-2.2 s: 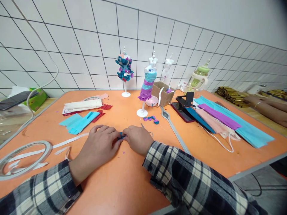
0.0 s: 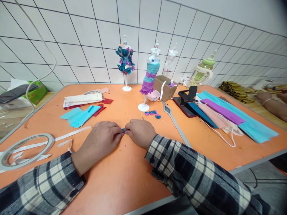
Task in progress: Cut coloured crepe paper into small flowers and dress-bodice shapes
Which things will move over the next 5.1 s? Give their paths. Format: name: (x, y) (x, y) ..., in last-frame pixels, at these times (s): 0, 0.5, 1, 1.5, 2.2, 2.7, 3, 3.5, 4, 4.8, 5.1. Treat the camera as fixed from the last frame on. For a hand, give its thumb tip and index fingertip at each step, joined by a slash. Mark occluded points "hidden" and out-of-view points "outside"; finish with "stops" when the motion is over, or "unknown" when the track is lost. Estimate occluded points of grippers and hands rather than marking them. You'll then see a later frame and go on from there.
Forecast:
small teal and purple crepe paper piece: (123, 130) (122, 131) (124, 130) (124, 130) (126, 131) (125, 132) (122, 132) (121, 133) (118, 128) (117, 126) (121, 124)
short thin white wire: hidden (164, 122) (164, 122) (164, 122) (164, 122) (164, 122) hidden hidden hidden (158, 118) (124, 133)
left hand: (121, 134)/(122, 136) (120, 134)/(118, 134) (124, 134)/(121, 136) (121, 134)/(122, 136) (123, 133)/(123, 135) (123, 134)/(123, 135) (123, 133)/(124, 130) (116, 132)/(118, 135) (117, 130)/(115, 133) (117, 128)/(114, 133) (121, 126)/(120, 130)
right hand: (126, 132)/(127, 132) (125, 131)/(128, 133) (127, 131)/(128, 132) (126, 132)/(128, 132) (126, 131)/(126, 130) (126, 132)/(128, 133) (125, 131)/(127, 131) (130, 125)/(128, 125) (164, 113)/(162, 116) (159, 118)/(158, 119) (133, 131)/(128, 132)

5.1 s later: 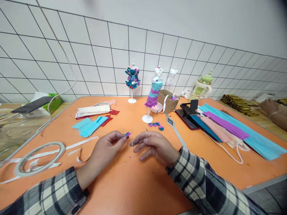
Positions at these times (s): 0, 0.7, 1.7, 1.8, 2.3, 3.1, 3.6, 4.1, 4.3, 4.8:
small teal and purple crepe paper piece: (128, 135) (135, 144) (134, 144) (133, 143) (134, 154) (131, 158) (129, 134) (134, 140) (135, 140) (135, 143)
short thin white wire: (133, 144) (131, 150) hidden hidden hidden hidden hidden hidden hidden hidden
left hand: (128, 137)/(127, 140) (131, 146)/(134, 149) (130, 145)/(132, 148) (128, 143)/(130, 146) (128, 151)/(131, 157) (130, 158)/(132, 161) (126, 137)/(125, 141) (127, 144)/(127, 144) (128, 144)/(128, 144) (132, 145)/(131, 150)
right hand: (140, 142)/(135, 143) (131, 151)/(138, 138) (131, 149)/(137, 141) (130, 149)/(135, 140) (135, 152)/(136, 148) (135, 156)/(129, 154) (133, 150)/(132, 149) (132, 146)/(133, 149) (132, 147)/(134, 150) (133, 147)/(135, 147)

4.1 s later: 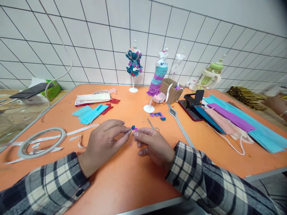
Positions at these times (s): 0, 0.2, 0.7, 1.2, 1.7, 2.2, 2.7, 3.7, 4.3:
small teal and purple crepe paper piece: (134, 128) (135, 128) (135, 131) (134, 139) (131, 143) (133, 138) (134, 135) (131, 142) (132, 137)
left hand: (127, 132)/(127, 132) (128, 132)/(128, 132) (132, 133)/(131, 138) (131, 141)/(133, 145) (129, 144)/(133, 146) (125, 134)/(132, 133) (131, 137)/(131, 136) (133, 141)/(132, 144) (132, 140)/(132, 138)
right hand: (132, 134)/(133, 137) (131, 135)/(134, 138) (133, 135)/(135, 135) (130, 143)/(135, 141) (132, 144)/(131, 142) (134, 141)/(136, 137) (134, 138)/(134, 136) (133, 140)/(132, 141) (136, 139)/(136, 140)

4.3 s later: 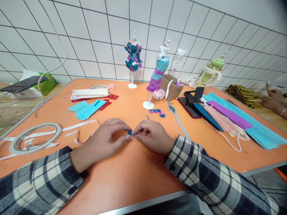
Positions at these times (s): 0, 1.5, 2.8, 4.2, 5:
small teal and purple crepe paper piece: (130, 134) (132, 134) (131, 130) (131, 136) (124, 123)
left hand: (131, 136)/(131, 134) (132, 135)/(132, 135) (128, 131)/(128, 130) (128, 137)/(133, 136) (125, 124)/(123, 126)
right hand: (135, 136)/(134, 137) (134, 135)/(133, 134) (135, 132)/(134, 126) (133, 137)/(132, 137) (150, 122)/(151, 122)

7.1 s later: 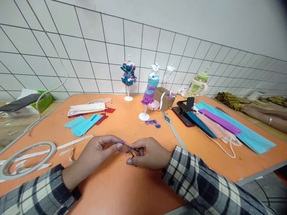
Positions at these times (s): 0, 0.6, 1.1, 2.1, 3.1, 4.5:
small metal scissors: (130, 151) (131, 150) (133, 150) (135, 138) (132, 148) (140, 143)
left hand: (123, 145)/(123, 147) (125, 146)/(122, 152) (124, 147)/(122, 153) (125, 147)/(125, 148) (121, 143)/(121, 145) (124, 141)/(126, 143)
right hand: (127, 164)/(126, 157) (128, 163)/(128, 157) (130, 162)/(128, 157) (131, 152)/(132, 143) (130, 161)/(133, 156) (140, 150)/(139, 140)

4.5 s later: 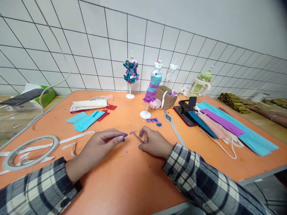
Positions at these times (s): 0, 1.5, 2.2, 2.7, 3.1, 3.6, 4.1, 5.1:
small teal and purple crepe paper piece: (124, 137) (129, 149) (130, 149) (128, 147) (129, 145) (121, 129) (116, 125) (115, 123)
small metal scissors: (140, 140) (135, 138) (135, 138) (135, 138) (135, 138) (139, 141) (140, 143) (127, 150)
left hand: (125, 137)/(127, 140) (128, 148)/(126, 142) (129, 150)/(122, 153) (128, 148)/(129, 146) (128, 147)/(128, 147) (124, 131)/(122, 134) (118, 126)/(116, 128) (115, 127)/(115, 127)
right hand: (140, 147)/(140, 137) (132, 148)/(132, 146) (133, 149)/(133, 146) (131, 148)/(130, 146) (132, 147)/(131, 144) (146, 144)/(144, 143) (150, 143)/(147, 144) (136, 148)/(133, 146)

